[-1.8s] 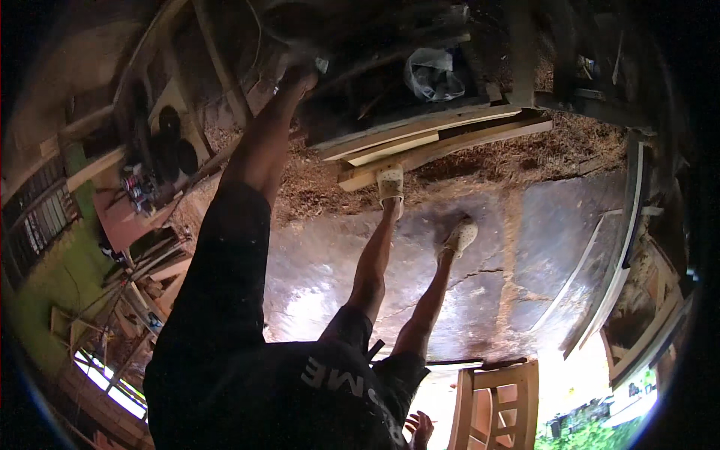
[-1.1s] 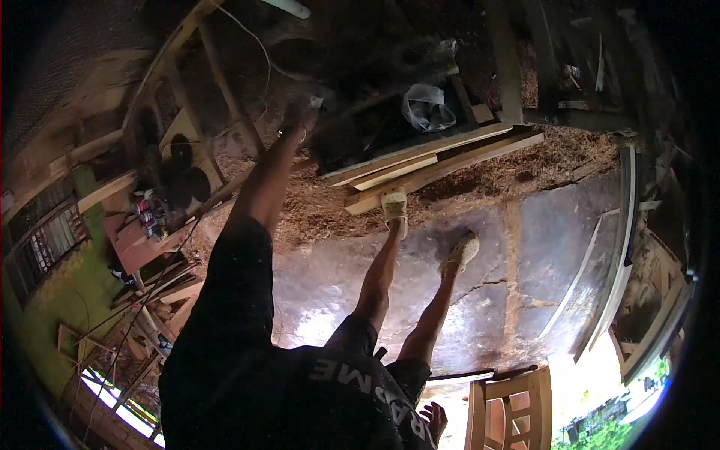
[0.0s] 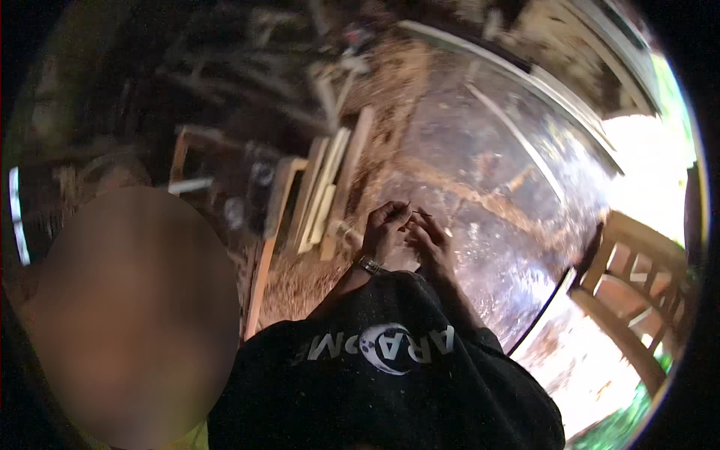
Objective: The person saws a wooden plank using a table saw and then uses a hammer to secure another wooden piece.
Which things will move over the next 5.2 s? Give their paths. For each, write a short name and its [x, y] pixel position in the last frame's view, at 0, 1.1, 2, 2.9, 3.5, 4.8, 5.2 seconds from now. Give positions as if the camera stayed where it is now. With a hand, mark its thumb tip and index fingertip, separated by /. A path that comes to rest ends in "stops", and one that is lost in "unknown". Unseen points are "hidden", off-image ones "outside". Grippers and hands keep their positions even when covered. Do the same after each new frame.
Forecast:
small metal nails: [408, 211] [652, 215] [676, 162] [648, 70] [626, 41] hidden hidden
left hand: [402, 209]/[407, 212] [657, 214]/[654, 212] [679, 159]/[676, 161] [649, 69]/[646, 69] [627, 43]/[626, 41] [616, 49]/[614, 49] [619, 49]/[618, 51]
right hand: [420, 224]/[416, 213] [650, 221]/[649, 217] [677, 168]/[673, 165] unknown

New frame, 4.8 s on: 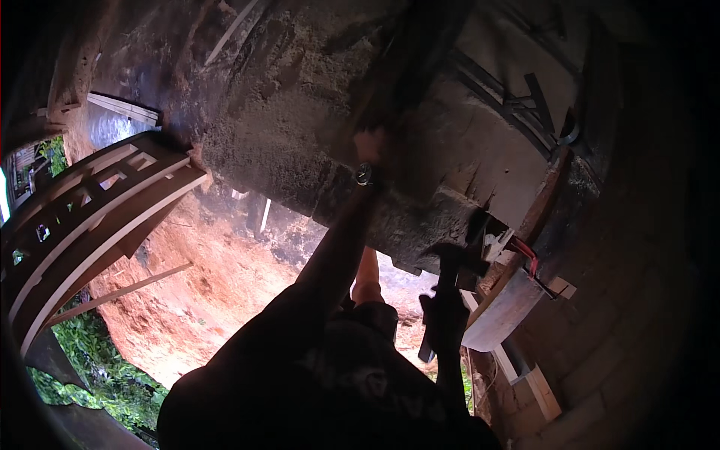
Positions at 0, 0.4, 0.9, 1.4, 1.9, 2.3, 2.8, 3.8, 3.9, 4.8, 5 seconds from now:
claw hammer: [443, 290] [438, 191] [450, 147] [421, 166] [438, 173] [440, 174] [461, 170] [454, 179] [462, 176] [445, 244] [431, 252]
left hand: [393, 128]/[388, 116] [391, 131]/[381, 121] [397, 142]/[386, 133] [388, 136]/[381, 130] [380, 137]/[373, 130] [396, 133]/[392, 121] [409, 133]/[396, 114] [392, 142]/[385, 132] [404, 145]/[388, 126] [394, 131]/[378, 109] [393, 128]/[376, 107]
right hand: [419, 299]/[432, 294] [420, 191]/[434, 186] [435, 152]/[442, 156] [420, 159]/[429, 160] [420, 173]/[426, 172] [419, 180]/[424, 181] [447, 170]/[453, 150] [449, 172]/[455, 169] [455, 166]/[460, 165] [463, 276]/[452, 256] [450, 284]/[434, 263]

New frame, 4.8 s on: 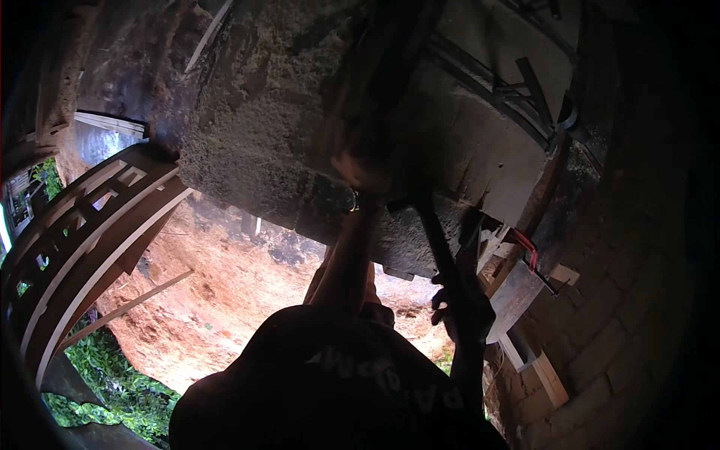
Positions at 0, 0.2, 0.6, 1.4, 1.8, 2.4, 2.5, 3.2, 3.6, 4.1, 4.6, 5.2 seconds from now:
claw hammer: [441, 256] [425, 264] [430, 263] [480, 200] [442, 168] [454, 170] [438, 179] [429, 188] [403, 197] [398, 171] [368, 174] [377, 186]
left hand: [388, 135]/[370, 112] [387, 133]/[369, 111] [379, 138]/[359, 117] [376, 142]/[357, 116] [377, 138]/[371, 117] [371, 132]/[366, 123] [370, 136]/[363, 127] [384, 73]/[376, 67] [443, 67]/[441, 61] [434, 51]/[431, 50] [436, 49]/[435, 43] [436, 49]/[434, 44]
right hand: [461, 285]/[450, 263] [447, 293]/[432, 270] [427, 286]/[432, 259] [445, 254]/[473, 214] [425, 211]/[451, 173] [420, 207]/[449, 170] [421, 208]/[453, 173] [391, 220]/[416, 204] [372, 218]/[395, 208] [360, 194]/[386, 187] [345, 193]/[357, 191] [345, 190]/[364, 192]

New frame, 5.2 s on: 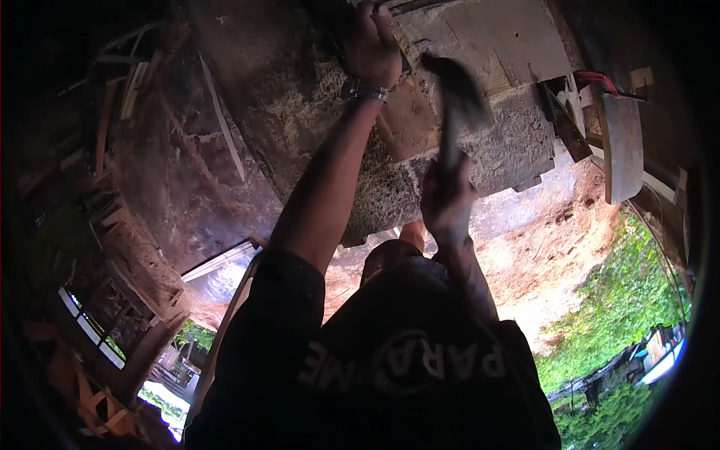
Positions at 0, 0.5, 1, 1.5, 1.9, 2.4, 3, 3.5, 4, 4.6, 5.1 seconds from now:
claw hammer: [450, 135] [456, 124] [503, 110] [470, 75] [488, 101] [456, 49] [435, 102] [448, 110] [442, 108] [494, 120] [471, 132]
left hand: [381, 10]/[376, 8] [382, 12]/[377, 13] [376, 14]/[376, 15] [376, 24]/[368, 22] [381, 26]/[378, 21] [377, 26]/[376, 25] [374, 13]/[382, 20] [374, 12]/[368, 8] [384, 14]/[383, 16] outside outside
right hand: [433, 158]/[446, 148] [436, 158]/[448, 145] [510, 139]/[514, 116] [475, 95]/[477, 65] [483, 107]/[486, 77] [470, 54]/[477, 50] [438, 129]/[443, 113] [431, 130]/[443, 122] [438, 116]/[444, 112] [486, 124]/[496, 119] [472, 142]/[486, 141]

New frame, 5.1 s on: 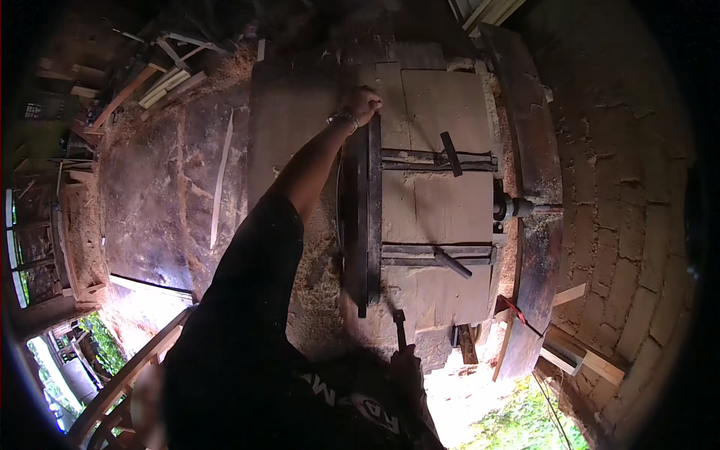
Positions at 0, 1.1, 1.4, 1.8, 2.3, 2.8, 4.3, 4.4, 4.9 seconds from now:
claw hammer: [402, 340] [412, 120] [408, 121] [434, 103] [419, 112] [399, 129] [415, 109] [413, 105] [398, 136]
left hand: [379, 100]/[380, 99] [383, 114]/[378, 111] [380, 108]/[379, 106] [390, 110]/[389, 106] [375, 103]/[374, 99] [372, 100]/[369, 93] [370, 99]/[369, 95] [368, 100]/[367, 94] [367, 95]/[366, 87]
right hand: [399, 347]/[409, 347] [407, 148]/[416, 134] [404, 145]/[414, 139] [423, 132]/[433, 126] [411, 135]/[421, 133] [405, 147]/[413, 137] [408, 112]/[418, 117] [408, 107]/[418, 112] [401, 154]/[411, 146]

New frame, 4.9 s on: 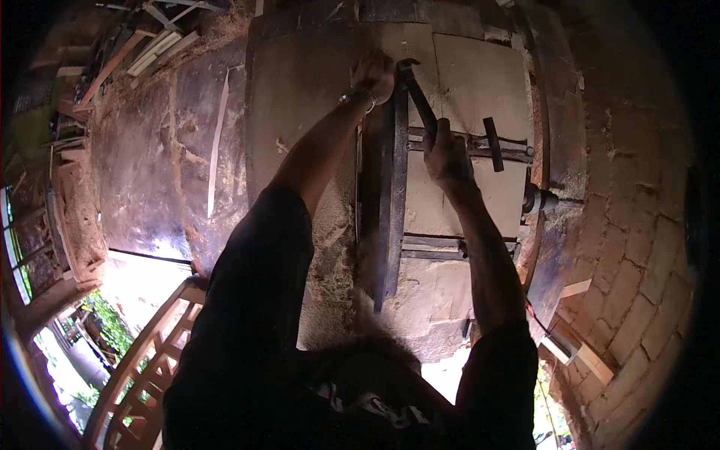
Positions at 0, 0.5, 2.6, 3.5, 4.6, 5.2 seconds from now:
claw hammer: [425, 110] [444, 126] hidden [423, 344] [449, 310] hidden
left hand: [384, 55]/[382, 45] [389, 57]/[376, 41] [289, 220]/[255, 205] [282, 176]/[273, 171] [331, 383]/[331, 377] [303, 271]/[282, 265]
right hand: [429, 132]/[439, 123] [441, 141]/[452, 137] [480, 221]/[483, 209] [416, 337]/[427, 333] [433, 325]/[435, 329] [362, 356]/[363, 354]

